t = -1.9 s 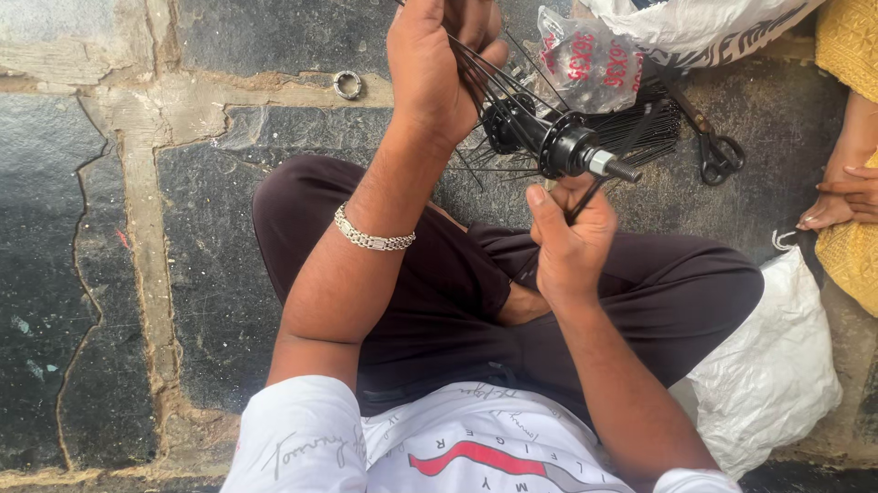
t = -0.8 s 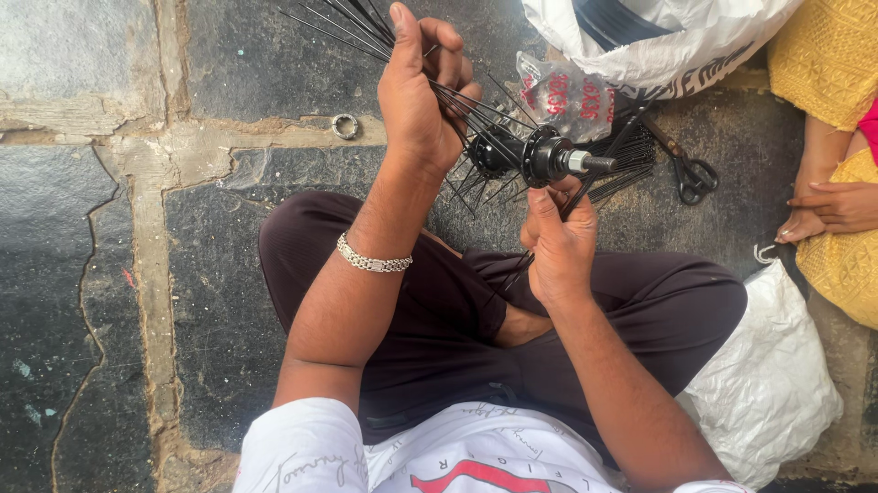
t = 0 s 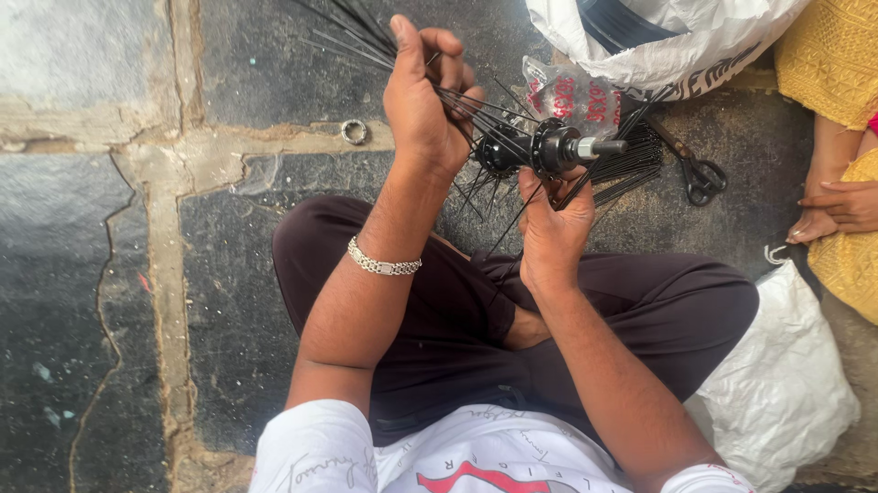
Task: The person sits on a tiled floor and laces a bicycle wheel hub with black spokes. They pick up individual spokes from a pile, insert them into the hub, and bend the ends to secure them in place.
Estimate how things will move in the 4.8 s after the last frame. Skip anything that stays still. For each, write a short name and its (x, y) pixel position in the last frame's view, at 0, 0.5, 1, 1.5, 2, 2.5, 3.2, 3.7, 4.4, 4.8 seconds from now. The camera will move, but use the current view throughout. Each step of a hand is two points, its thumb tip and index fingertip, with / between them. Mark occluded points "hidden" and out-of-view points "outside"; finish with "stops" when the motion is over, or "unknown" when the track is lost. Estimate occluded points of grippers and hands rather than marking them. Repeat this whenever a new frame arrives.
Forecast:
black bicycle hub with spokes: (535, 148) (530, 145) (531, 140) (537, 143) (534, 148) (530, 143) (533, 140) (547, 149) (611, 199) (614, 210)
small bundle of black spokes: (575, 189) (586, 190) (577, 183) (590, 185) (669, 184) (699, 238) (684, 201) (588, 211) (608, 223) (604, 232)
left hand: (390, 24)/(448, 52) (383, 26)/(439, 54) (384, 29)/(440, 57) (394, 27)/(447, 56) (405, 23)/(458, 58) (412, 21)/(465, 57) (394, 17)/(456, 49) outside/(465, 45) outside/(586, 54) outside/(647, 56)
right hand: (525, 173)/(544, 172) (529, 183)/(541, 187) (525, 184)/(525, 180) (571, 173)/(568, 172) (671, 170)/(642, 176) (721, 223)/(689, 231) (680, 194)/(654, 197) (569, 220)/(554, 220) (586, 225)/(572, 214) (588, 232)/(573, 220)

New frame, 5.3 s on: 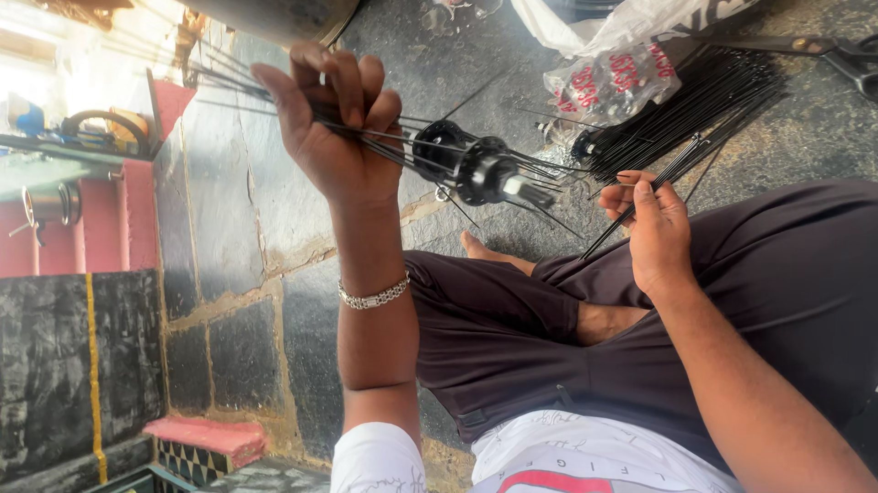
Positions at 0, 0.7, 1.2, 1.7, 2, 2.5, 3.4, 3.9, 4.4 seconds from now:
black bicycle hub with spokes: (466, 163) (493, 203) (526, 198) (520, 214) (532, 215) (538, 225) (454, 185) (460, 207) (403, 158)
small bundle of black spokes: (658, 181) (546, 164) (554, 156) (566, 175) (573, 184) (572, 189) (683, 147) (712, 142) (682, 179)
left hand: (253, 72)/(328, 84) (308, 106)/(411, 125) (451, 217)/(489, 204) (451, 170)/(478, 163) (438, 153)/(470, 143) (402, 147)/(440, 147) (385, 148)/(423, 161) (375, 112)/(406, 145) (289, 162)/(347, 159)
right hand: (645, 181)/(623, 176) (502, 243)/(544, 147) (523, 164)/(543, 162) (541, 176)/(549, 165) (548, 187)/(559, 180) (550, 195)/(558, 186) (645, 162)/(659, 137) (704, 148)/(685, 145) (673, 185)/(658, 188)

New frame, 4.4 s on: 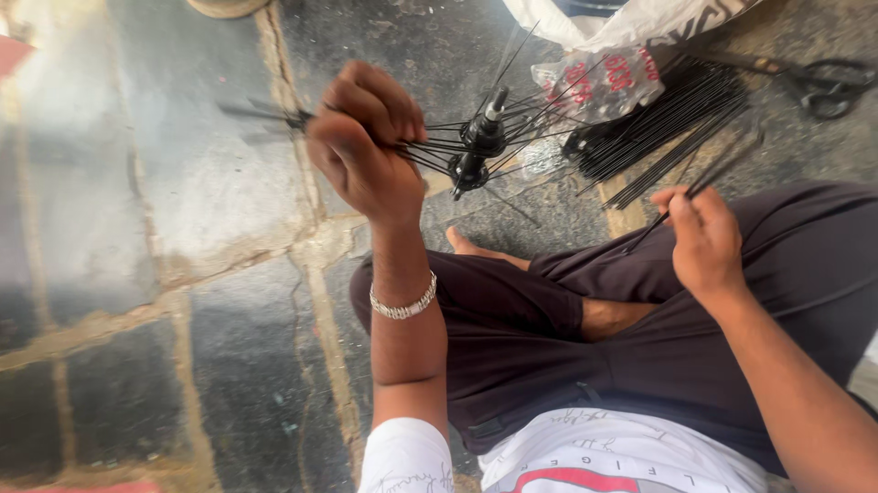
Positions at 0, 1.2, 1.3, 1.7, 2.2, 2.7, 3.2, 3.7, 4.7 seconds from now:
black bicycle hub with spokes: (476, 148) (380, 148) (375, 148) (356, 156) (351, 163) (346, 166) (351, 163) (354, 163) (352, 142)
small bundle of black spokes: (689, 193) (549, 150) (543, 145) (521, 128) (528, 122) (526, 127) (525, 131) (504, 137) (527, 179)
left hand: (327, 135)/(386, 135) (270, 133)/(339, 133) (270, 135)/(339, 134) (269, 133)/(342, 135) (269, 136)/(347, 137) (273, 139)/(349, 130) (280, 136)/(353, 125) (278, 134)/(355, 131) (255, 172)/(320, 159)
right hand: (680, 198)/(661, 198) (520, 149)/(531, 126) (515, 145)/(525, 120) (500, 139)/(498, 113) (513, 130)/(516, 114) (504, 135)/(507, 120) (503, 143)/(505, 132) (489, 156)/(482, 134) (499, 203)/(496, 196)

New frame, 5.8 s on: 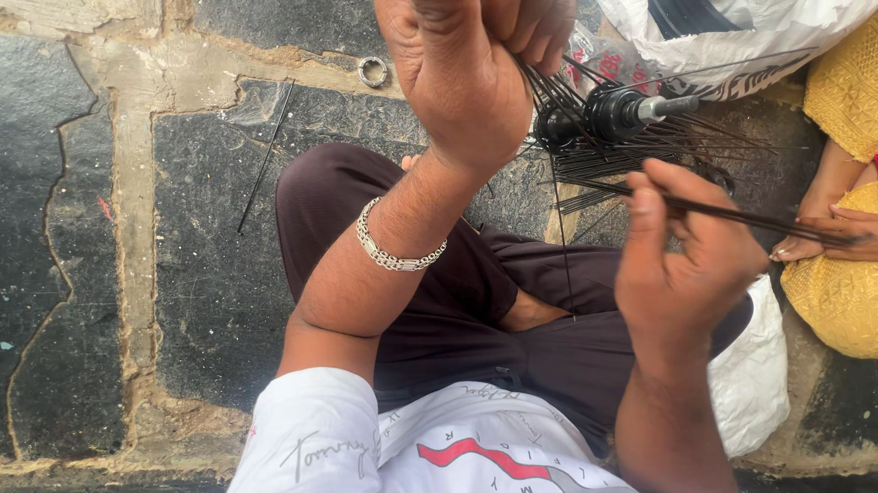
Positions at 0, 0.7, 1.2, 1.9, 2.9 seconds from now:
black bicycle hub with spokes: (594, 118) (594, 118) (585, 117) (580, 119) (575, 119)
small bundle of black spokes: (707, 210) (747, 229) (730, 224) (719, 218) (733, 228)
left hand: (437, 6)/(483, 56) (417, 17)/(469, 64) (428, 19)/(476, 62) (443, 16)/(485, 66) (443, 13)/(483, 58)
right hand: (654, 187)/(658, 169) (753, 220)/(775, 200) (735, 219)/(746, 210) (700, 198)/(711, 190) (706, 202)/(711, 184)

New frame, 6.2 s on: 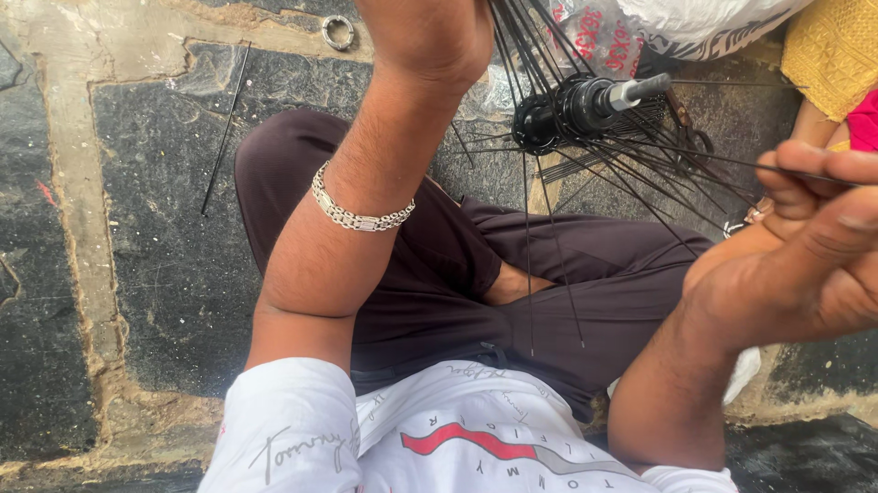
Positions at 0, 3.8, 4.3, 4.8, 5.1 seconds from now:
black bicycle hub with spokes: hidden hidden hidden (563, 121) (563, 141)
small bundle of black spokes: (782, 170) (716, 227) hidden hidden hidden
right hand: (870, 198)/(814, 169) (669, 208)/(645, 179) (664, 210)/(640, 182) (666, 225)/(644, 191) (698, 198)/(670, 169)

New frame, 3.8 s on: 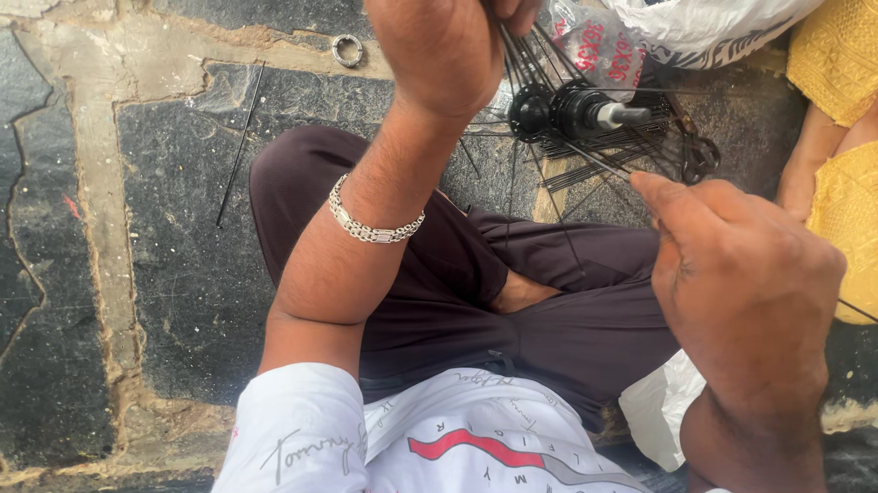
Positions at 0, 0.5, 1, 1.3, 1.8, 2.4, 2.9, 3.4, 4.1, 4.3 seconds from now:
black bicycle hub with spokes: hidden hidden (563, 128) (564, 147) (571, 137) (567, 123) (570, 122) (572, 131) (562, 144) (563, 141)
right hand: (667, 210)/(643, 182) (663, 212)/(639, 185) (666, 228)/(644, 195) (696, 200)/(668, 173) (661, 188)/(681, 145) (737, 174)/(872, 124) (667, 179)/(692, 157) (657, 191)/(663, 194) (657, 210)/(675, 207) (648, 197)/(681, 186)

